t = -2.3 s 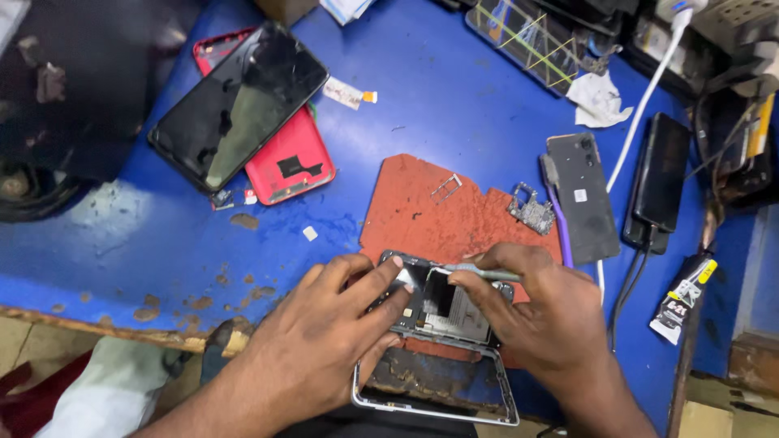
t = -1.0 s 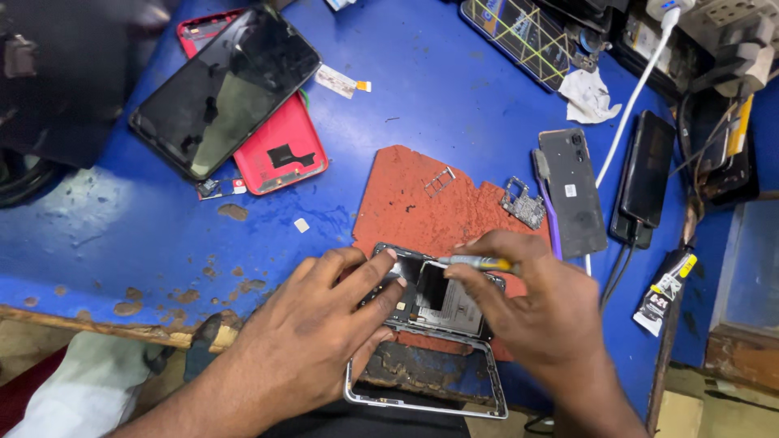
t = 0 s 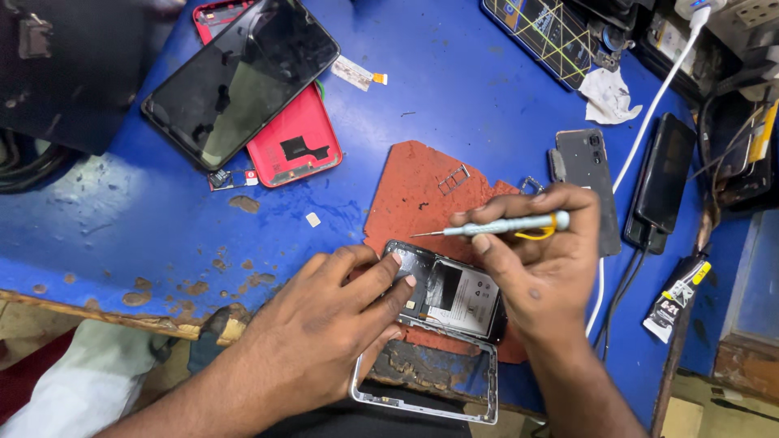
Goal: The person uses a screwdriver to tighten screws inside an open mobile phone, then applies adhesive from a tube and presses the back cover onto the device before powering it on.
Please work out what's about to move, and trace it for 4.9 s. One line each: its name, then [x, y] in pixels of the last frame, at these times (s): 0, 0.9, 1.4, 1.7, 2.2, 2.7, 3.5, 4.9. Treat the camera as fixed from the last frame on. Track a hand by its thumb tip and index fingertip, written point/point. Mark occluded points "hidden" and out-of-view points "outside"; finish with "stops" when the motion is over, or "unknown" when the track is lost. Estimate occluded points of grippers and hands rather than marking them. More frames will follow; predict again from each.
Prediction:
light blue precision screwdriver: [502, 226] [490, 237] [489, 241] [492, 250] [482, 265] [482, 266] [465, 267] [457, 267]
left hand: [393, 340]/[406, 282] [384, 328]/[413, 266] [386, 325]/[410, 265] [389, 322]/[406, 264] [393, 325]/[404, 266] [389, 324]/[405, 271] [390, 331]/[394, 284] [390, 330]/[394, 283]
right hand: [481, 237]/[533, 206] [480, 248]/[524, 215] [475, 251]/[522, 220] [477, 260]/[528, 233] [462, 273]/[517, 254] [465, 274]/[523, 255] [446, 271]/[492, 260] [442, 268]/[482, 261]

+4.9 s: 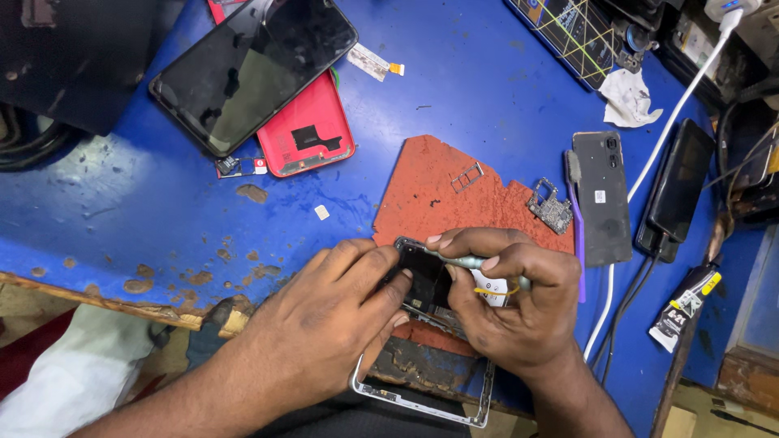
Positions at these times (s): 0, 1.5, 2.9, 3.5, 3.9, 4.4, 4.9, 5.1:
light blue precision screwdriver: [470, 263] [459, 261] [467, 262] [572, 207] [547, 203] [530, 206] [522, 255] [487, 287]
silver phone frame: [425, 371] [436, 373] [447, 375] [441, 368] stops
left hand: [398, 324]/[403, 276] [366, 344]/[386, 311] [362, 344]/[375, 319] [366, 335]/[378, 320] stops
right hand: [454, 263]/[498, 258] [430, 257]/[444, 242] [435, 264]/[445, 244] [538, 205]/[609, 175] [524, 206]/[588, 188] [509, 212]/[568, 188] [500, 263]/[561, 237] [469, 299]/[517, 269]

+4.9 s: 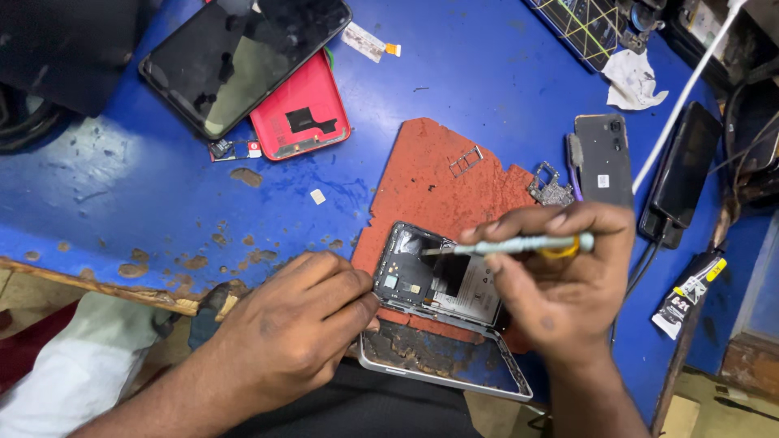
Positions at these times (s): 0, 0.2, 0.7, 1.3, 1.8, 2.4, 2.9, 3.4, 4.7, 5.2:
light blue precision screwdriver: [517, 245] [481, 277] [454, 282] [428, 314] [404, 313] [397, 322] [403, 320] [404, 309] [514, 274] [505, 280]
right hand: [495, 253]/[557, 225] [463, 290]/[512, 259] [442, 297]/[483, 267] [413, 323]/[456, 335] [394, 330]/[420, 320] [427, 353]/[426, 345] [404, 341]/[418, 331] [394, 329]/[425, 311] [497, 286]/[548, 253] [490, 294]/[532, 259]

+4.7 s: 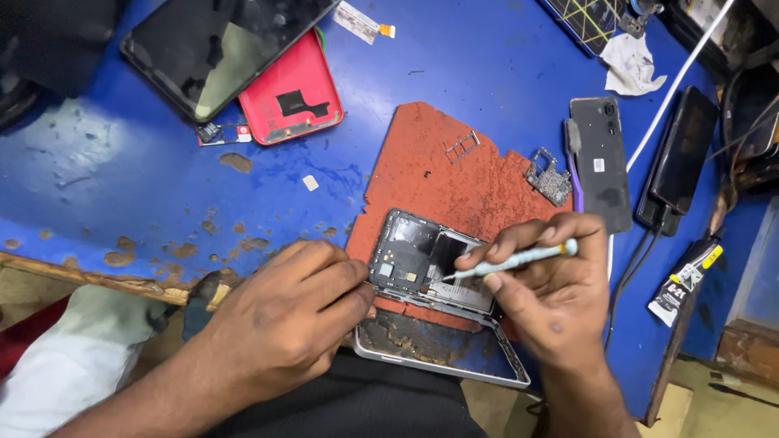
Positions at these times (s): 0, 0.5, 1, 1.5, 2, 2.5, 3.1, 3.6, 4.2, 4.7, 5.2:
light blue precision screwdriver: [511, 262] [502, 268] [500, 266] [496, 299] [458, 316] [453, 331] [465, 312] [524, 188] [551, 218] [513, 254] [510, 253]
right hand: [494, 274]/[546, 240] [487, 283]/[529, 247] [483, 280]/[528, 245] [476, 308]/[521, 291] [447, 326]/[485, 302] [453, 341]/[470, 333] [448, 331]/[478, 308] [499, 193]/[562, 173] [526, 221]/[596, 210] [497, 262]/[554, 237] [494, 262]/[548, 237]

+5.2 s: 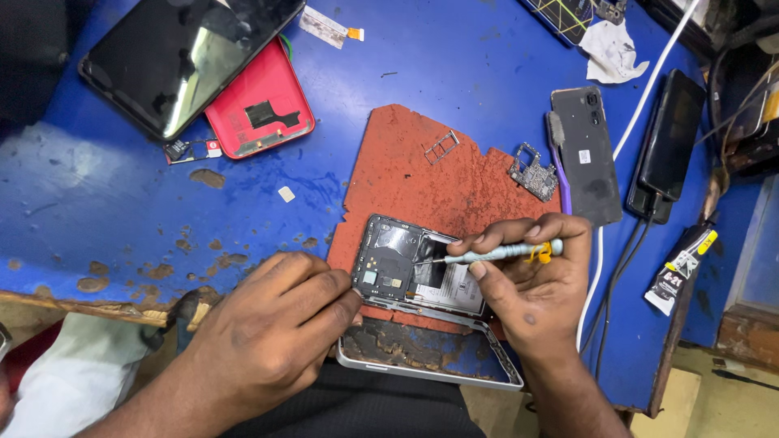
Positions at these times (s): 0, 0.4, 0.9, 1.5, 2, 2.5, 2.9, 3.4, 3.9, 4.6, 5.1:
light blue precision screwdriver: [494, 254] [454, 290] [445, 279] [439, 299] [473, 276] [493, 175] [502, 191] [442, 244] [437, 244] [392, 294] [382, 302]
opened phone with exposed battery: [424, 270] [426, 273] [421, 274] [426, 276] [422, 279] [421, 281] [421, 279] [412, 274] stops
right hand: [478, 264]/[531, 237] [440, 301]/[484, 309] [430, 296]/[457, 287] [440, 307]/[466, 298] [448, 287]/[490, 253] [473, 183]/[530, 153] [481, 201]/[546, 168] [428, 259]/[472, 216] [424, 258]/[467, 216] [376, 307]/[390, 284] [384, 307]/[398, 290]

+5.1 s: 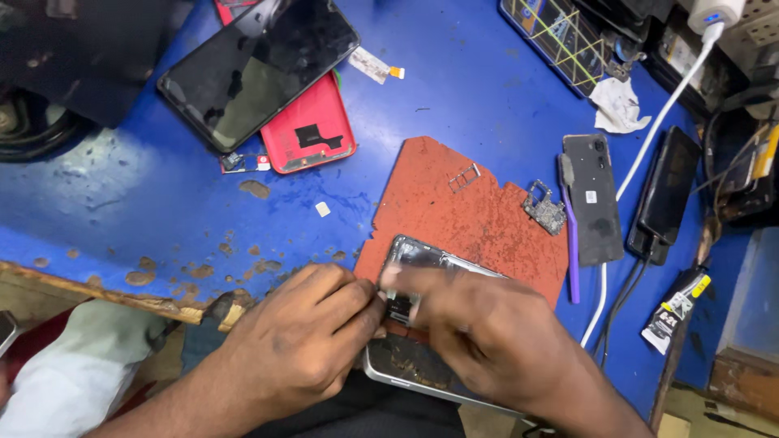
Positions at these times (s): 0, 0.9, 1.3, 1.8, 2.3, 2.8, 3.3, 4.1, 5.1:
light blue precision screwdriver: [416, 308] [439, 286] [524, 202] [515, 224] [482, 244] [478, 245] [440, 266] [444, 254] hidden
right hand: [416, 313]/[434, 297] [424, 297]/[454, 278] [501, 210]/[553, 188] [496, 229]/[554, 213] [463, 253]/[516, 226] [461, 253]/[511, 231] [425, 278]/[453, 262] [421, 276]/[439, 249] [425, 279]/[442, 260]

